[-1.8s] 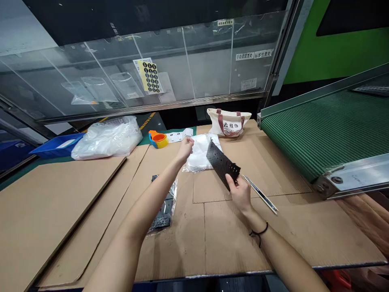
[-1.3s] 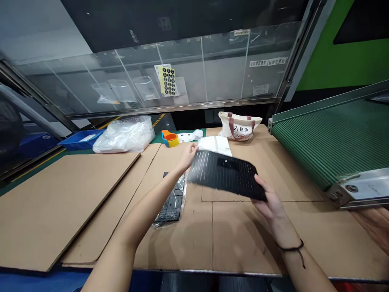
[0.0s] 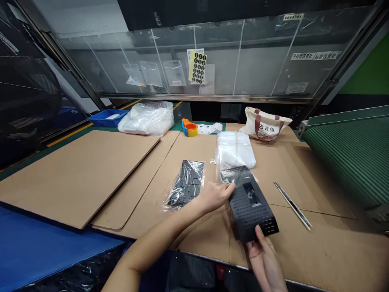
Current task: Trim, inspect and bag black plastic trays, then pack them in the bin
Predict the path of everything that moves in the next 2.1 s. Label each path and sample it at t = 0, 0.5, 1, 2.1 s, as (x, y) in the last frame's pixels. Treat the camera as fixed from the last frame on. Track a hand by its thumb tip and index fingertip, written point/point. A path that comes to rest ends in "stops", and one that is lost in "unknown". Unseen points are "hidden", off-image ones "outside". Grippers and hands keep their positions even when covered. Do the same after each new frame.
black plastic tray: (250, 204) (233, 206) (265, 206) (223, 245)
clear plastic bag: (234, 177) (221, 186) (263, 208) (221, 242)
left hand: (225, 187)/(228, 190) (237, 210)/(239, 211) (250, 257)/(253, 259) (216, 246)/(221, 230)
right hand: (257, 227)/(253, 224) (245, 229)/(242, 228) (261, 232)/(258, 232) (244, 275)/(236, 252)

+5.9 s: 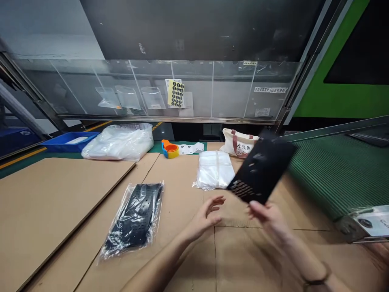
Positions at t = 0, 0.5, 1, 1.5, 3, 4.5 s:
black plastic tray: hidden (212, 205) (216, 204) (216, 204) (218, 201) (225, 191)
left hand: (223, 214)/(223, 200) (195, 198)/(197, 200) (196, 192)/(200, 200) (192, 192)/(199, 197) (188, 190)/(207, 197) (201, 207)/(189, 186)

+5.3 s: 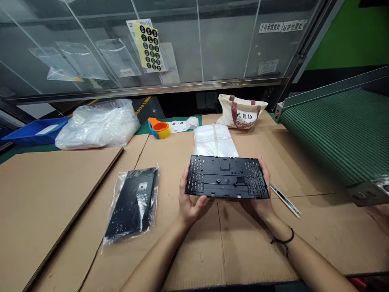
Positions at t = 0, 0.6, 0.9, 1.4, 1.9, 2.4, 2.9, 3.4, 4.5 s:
black plastic tray: (227, 177) (222, 177) (220, 176) (254, 152) (251, 152) (251, 153) (252, 152) (244, 158) (238, 164)
left hand: (203, 196)/(185, 171) (203, 191)/(182, 169) (198, 181)/(182, 164) (204, 169)/(209, 156) (211, 152)/(208, 156) (207, 158)/(209, 157) (204, 158)/(208, 158) (209, 150)/(206, 153) (201, 134)/(202, 137)
right hand: (245, 180)/(263, 159) (243, 179)/(249, 163) (244, 178)/(240, 177) (269, 162)/(265, 160) (265, 164)/(258, 162) (264, 166)/(258, 163) (264, 167)/(258, 164) (257, 172)/(252, 169) (250, 178)/(247, 179)

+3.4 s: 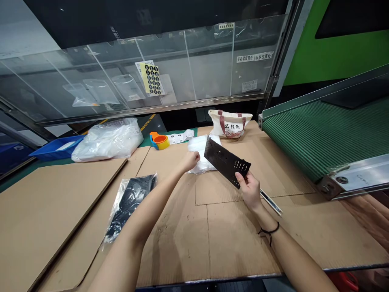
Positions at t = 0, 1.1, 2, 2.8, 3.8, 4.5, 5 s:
black plastic tray: (226, 162) (221, 167) (220, 177) (219, 183) (220, 198) (218, 195) (195, 194)
clear plastic bag: (201, 157) (199, 154) (202, 156) (202, 157) (206, 171) (213, 184) (196, 196)
left hand: (201, 158)/(198, 161) (193, 144)/(194, 146) (197, 163)/(196, 164) (192, 156)/(195, 157) (217, 182)/(217, 185) (219, 207)/(219, 208) (194, 225)/(195, 225)
right hand: (236, 173)/(234, 171) (230, 178)/(229, 180) (233, 193)/(232, 196) (232, 201)/(229, 199) (227, 214)/(230, 206) (222, 221)/(225, 211) (199, 219)/(195, 210)

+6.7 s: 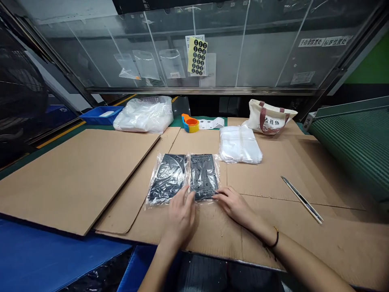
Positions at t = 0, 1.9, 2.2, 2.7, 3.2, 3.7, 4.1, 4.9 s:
black plastic tray: hidden outside (370, 134) (230, 210) (228, 219) (229, 220) (227, 212) (226, 214)
silver utility knife: (302, 200) (302, 200) (302, 200) (291, 185) (283, 202) (264, 188) (247, 179) (245, 183)
right hand: (218, 201)/(211, 199) outside (361, 152)/(361, 146) (291, 193)/(291, 187) (284, 191)/(288, 195) (268, 192)/(257, 188) (255, 183)/(245, 178) (252, 186)/(244, 181)

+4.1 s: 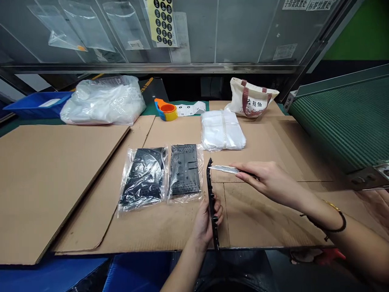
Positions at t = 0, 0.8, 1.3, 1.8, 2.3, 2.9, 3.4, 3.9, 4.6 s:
black plastic tray: (212, 204) (212, 205) (211, 209) (211, 210) (210, 211) (211, 212) (210, 213) (227, 212) (228, 159)
silver utility knife: (230, 170) (228, 175) (227, 170) (227, 170) (224, 179) (228, 174) (227, 178) (278, 169) (291, 185)
left hand: (212, 193)/(215, 198) (209, 192)/(214, 200) (209, 193)/(214, 200) (210, 194)/(215, 200) (209, 195)/(213, 201) (209, 196)/(213, 202) (210, 194)/(214, 202) (217, 194)/(214, 187) (208, 168)/(208, 161)
right hand: (238, 174)/(228, 169) (236, 178)/(227, 172) (234, 174)/(226, 168) (235, 174)/(228, 168) (236, 182)/(228, 175) (238, 179)/(230, 171) (236, 185)/(227, 178) (278, 174)/(275, 168) (256, 154)/(243, 159)

